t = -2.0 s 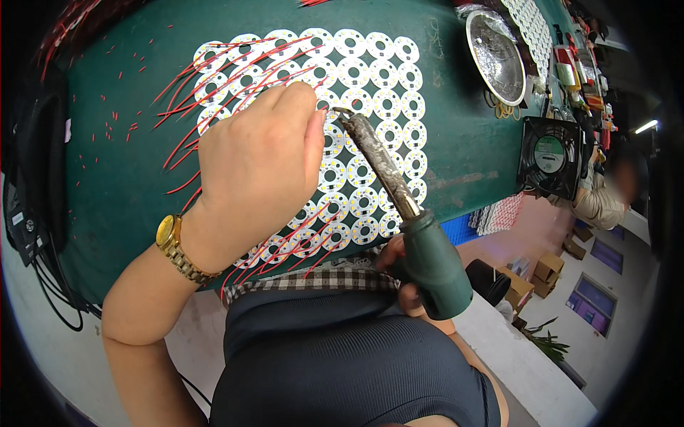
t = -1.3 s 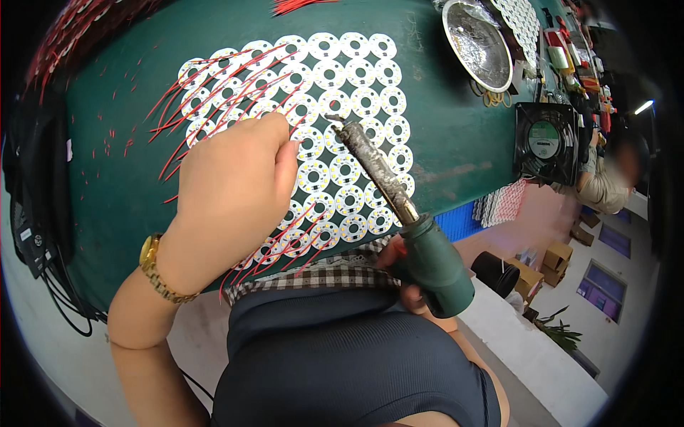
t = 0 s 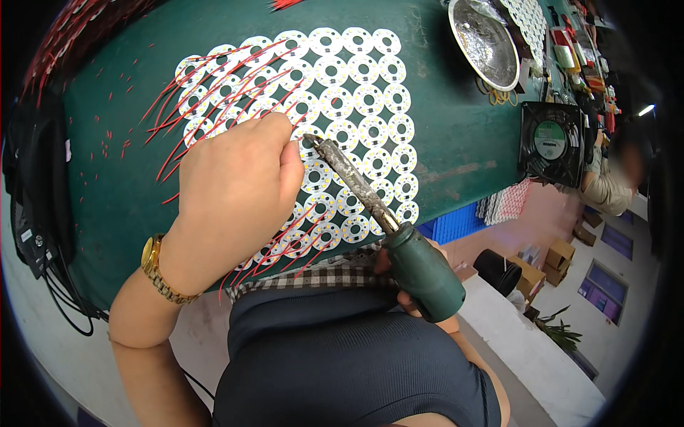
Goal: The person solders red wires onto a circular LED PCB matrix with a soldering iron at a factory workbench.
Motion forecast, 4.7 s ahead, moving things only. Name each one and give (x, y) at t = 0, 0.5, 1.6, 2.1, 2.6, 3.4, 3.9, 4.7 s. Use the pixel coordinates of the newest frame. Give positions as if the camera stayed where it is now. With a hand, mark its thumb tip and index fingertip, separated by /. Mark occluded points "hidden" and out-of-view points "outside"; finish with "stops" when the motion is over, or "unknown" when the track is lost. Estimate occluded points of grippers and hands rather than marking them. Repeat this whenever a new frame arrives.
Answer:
green soldering gun: (403, 238) (434, 224) (430, 213) (418, 230) (395, 229) (406, 228) (410, 241) (399, 245)
small bunch of red wires: (295, 133) (296, 137) (275, 51) (292, 161) (292, 156) (290, 155) (297, 188) (296, 180)
left hand: (286, 145)/(270, 158) (284, 153)/(262, 163) (252, 75)/(247, 73) (282, 169)/(268, 185) (282, 164)/(265, 182) (284, 165)/(267, 183) (294, 198)/(279, 210) (287, 188)/(274, 203)
right hand: (383, 300)/(383, 251) (420, 299)/(400, 226) (422, 282)/(400, 209) (414, 282)/(398, 212) (387, 292)/(381, 246) (386, 293)/(385, 241) (397, 297)/(394, 246) (385, 299)/(393, 252)

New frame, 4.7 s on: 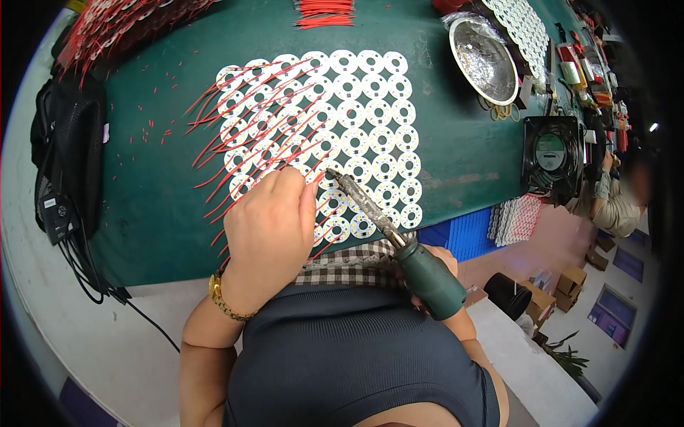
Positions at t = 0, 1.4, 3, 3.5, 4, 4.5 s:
green soldering gun: (407, 251) (418, 257) (419, 260) (478, 177) (479, 102) (429, 156)
small bunch of red wires: (316, 179) (327, 186) (311, 205) (345, 99) (325, 63) (329, 70)
left hand: (308, 186)/(296, 198) (320, 193)/(306, 202) (308, 209)/(295, 213) (324, 99)/(320, 94) (315, 60)/(305, 64) (317, 71)/(309, 74)
right hand: (392, 301)/(402, 258) (404, 285)/(406, 267) (406, 276)/(408, 273) (483, 252)/(444, 197) (457, 189)/(461, 133) (416, 223)/(417, 187)

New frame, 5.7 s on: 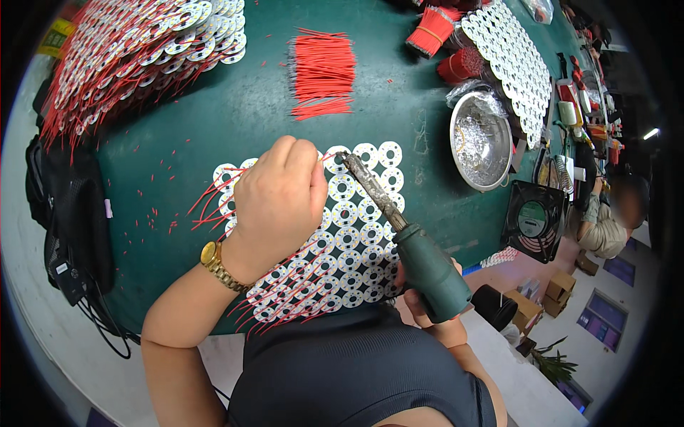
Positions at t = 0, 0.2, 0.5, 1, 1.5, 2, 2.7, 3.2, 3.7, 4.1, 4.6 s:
green soldering gun: (408, 235) (408, 236) (437, 237) (426, 241) (422, 244) (422, 246) (447, 242) (441, 234) (437, 240) (459, 241) (518, 265)
small bunch of red wires: (324, 158) (324, 158) (325, 158) (336, 167) (338, 169) (338, 167) (335, 165) hidden hidden hidden hidden
small bunch of red wires: (322, 108) (322, 108) (322, 108) (322, 108) (322, 108) (322, 108) (322, 108) (332, 102) (333, 110) (396, 63) hidden
right hand: (392, 295)/(397, 264) (392, 295)/(398, 265) (413, 304)/(416, 251) (405, 296)/(407, 269) (394, 300)/(405, 269) (395, 300)/(405, 271) (426, 307)/(422, 248) (409, 299)/(418, 243) (410, 280)/(411, 266) (428, 294)/(439, 242) (516, 275)/(506, 250)

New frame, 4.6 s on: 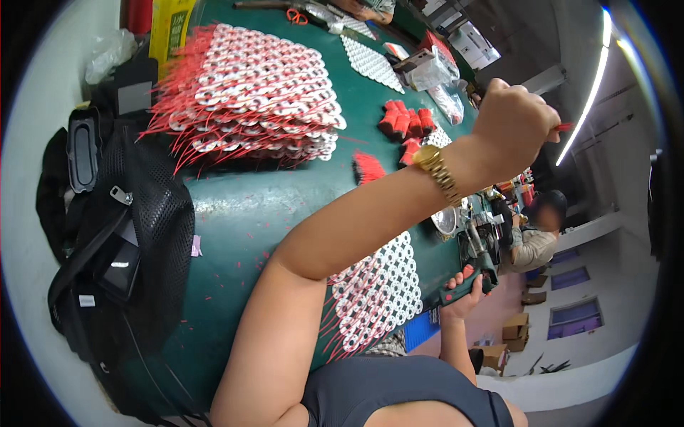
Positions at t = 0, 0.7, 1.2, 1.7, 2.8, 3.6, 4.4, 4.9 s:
green soldering gun: (480, 267) (495, 239) (493, 251) (500, 252) (476, 255) (463, 253) (421, 273) (419, 267)
small bunch of red wires: (563, 127) (571, 105) (576, 89) (569, 86) (481, 118) (370, 230) stops
left hand: (555, 133)/(551, 127) (521, 88)/(519, 78) (552, 118)/(548, 103) (558, 128)/(555, 120) (477, 124)/(471, 122) (362, 230)/(357, 227) (362, 239)/(357, 243) (367, 236)/(362, 238)
right hand: (481, 273)/(469, 263) (500, 241)/(486, 233) (499, 241)/(486, 236) (486, 243)/(476, 234) (474, 273)/(466, 261) (464, 281)/(449, 265) (422, 311)/(412, 289) (420, 308)/(412, 285)

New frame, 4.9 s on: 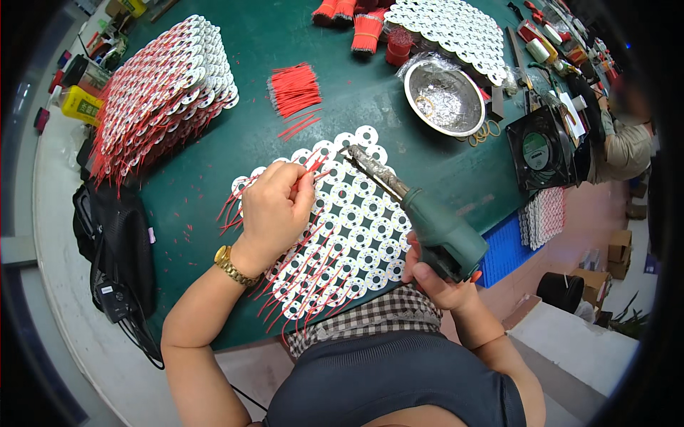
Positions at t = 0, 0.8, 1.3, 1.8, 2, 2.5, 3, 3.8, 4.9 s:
green soldering gun: (416, 203) (398, 207) (398, 207) (393, 211) (392, 211) (423, 211) (419, 213) (397, 218) (448, 228)
right hand: (410, 272)/(408, 232) (402, 274)/(409, 271) (401, 271)/(407, 266) (402, 269)/(404, 266) (402, 272)/(403, 265) (411, 274)/(414, 236) (418, 271)/(418, 237) (405, 275)/(406, 263) (426, 290)/(425, 246)

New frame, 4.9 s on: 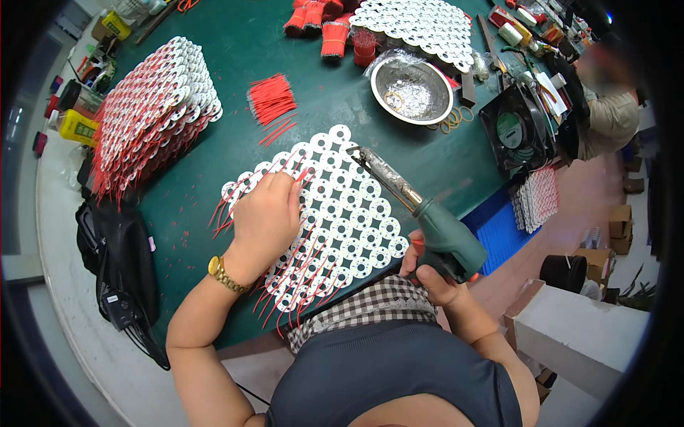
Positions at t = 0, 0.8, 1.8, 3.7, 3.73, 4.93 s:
green soldering gun: (427, 212) (392, 230) (389, 233) (420, 238) (423, 240) (396, 241)
small bunch of red wires: (302, 176) (312, 195) (310, 195) (302, 200) (301, 199) (320, 195)
left hand: (296, 185)/(289, 192) (303, 200)/(293, 210) (303, 203)/(293, 210) (297, 207)/(288, 214) (293, 207)/(284, 216) (314, 203)/(302, 212)
right hand: (411, 275)/(407, 233) (393, 286)/(393, 277) (395, 292)/(394, 278) (409, 291)/(404, 251) (411, 290)/(407, 249) (397, 296)/(394, 261)

